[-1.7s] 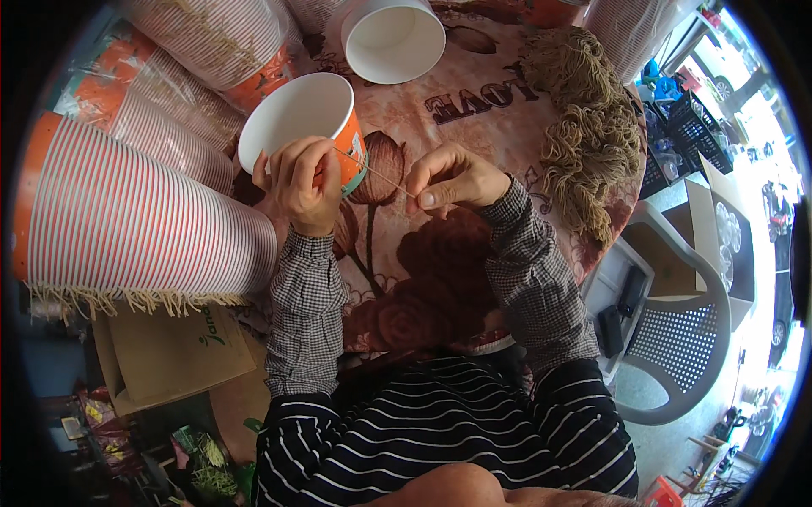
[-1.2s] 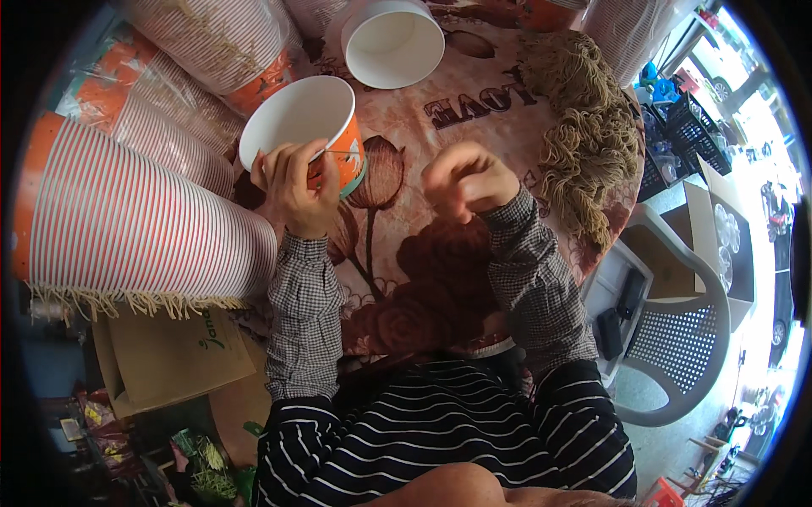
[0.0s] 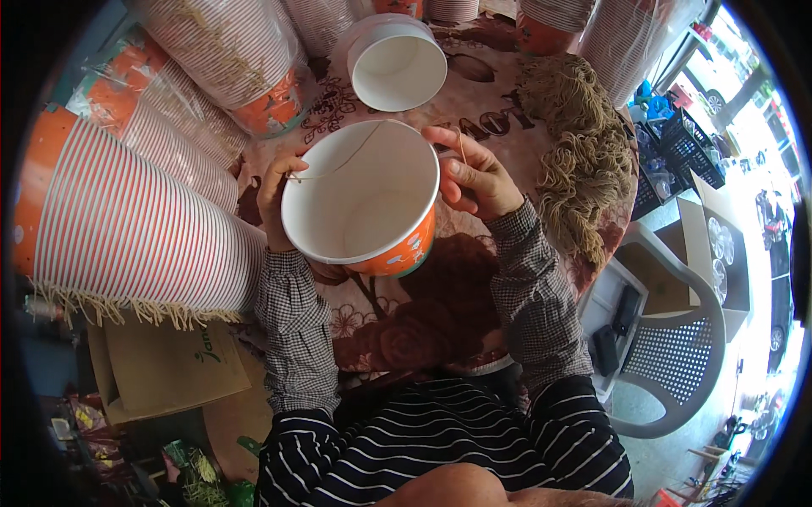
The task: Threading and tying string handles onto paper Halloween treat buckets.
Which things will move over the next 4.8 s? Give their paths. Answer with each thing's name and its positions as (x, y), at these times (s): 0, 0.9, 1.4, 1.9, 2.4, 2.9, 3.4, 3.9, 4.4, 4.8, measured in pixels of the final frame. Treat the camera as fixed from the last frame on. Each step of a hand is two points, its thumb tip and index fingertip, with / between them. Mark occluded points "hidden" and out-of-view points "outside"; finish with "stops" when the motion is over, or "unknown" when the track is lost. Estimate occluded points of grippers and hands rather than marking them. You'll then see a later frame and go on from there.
orange paper Halloween bucket: (362, 198) (374, 135) stops
piece of jute string: (355, 152) (402, 122) (423, 119) (414, 144) (423, 140) stops
left hand: (309, 175)/(306, 163) (417, 187)/(427, 188) (411, 201)/(409, 204) (405, 206)/(401, 205) (397, 194)/(395, 196) (388, 184)/(404, 209) (393, 191)/(388, 192) (395, 193)/(390, 194) (395, 194)/(392, 189) (389, 190)/(385, 186)
right hand: (449, 163)/(423, 134) (453, 131)/(435, 120) (461, 127)/(438, 132) (416, 171)/(404, 179) (409, 191)/(406, 191) (404, 187)/(404, 190) (405, 194)/(404, 185) (409, 196)/(408, 192) (410, 196)/(409, 193) (404, 198)/(404, 194)

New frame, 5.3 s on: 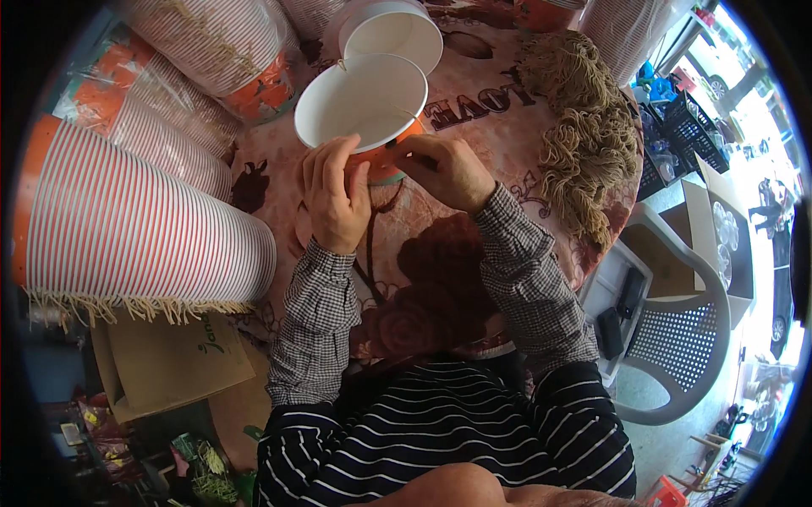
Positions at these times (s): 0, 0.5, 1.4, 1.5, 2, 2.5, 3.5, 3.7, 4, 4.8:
orange paper Halloween bucket: (364, 114) (318, 117) (317, 111) (317, 111) (328, 108) (332, 106) (344, 124) (340, 123) (344, 124) (334, 119)
piece of jute string: (412, 118) (318, 134) (311, 142) (310, 139) (327, 146) (357, 149) (371, 155) (409, 104) (378, 66) (380, 149)
left hand: (367, 159)/(362, 142) (332, 158)/(331, 146) (348, 152)/(341, 148) (347, 153)/(341, 148) (343, 153)/(341, 147) (342, 152)/(339, 146) (343, 157)/(341, 133) (339, 158)/(338, 143) (346, 156)/(345, 146) (365, 156)/(365, 144)
right hand: (402, 167)/(397, 157) (376, 197)/(368, 186) (378, 196)/(372, 186) (376, 198)/(369, 189) (371, 204)/(365, 192) (373, 197)/(369, 186) (393, 161)/(397, 153) (486, 103)/(479, 101) (446, 119)/(448, 112) (393, 153)/(393, 152)

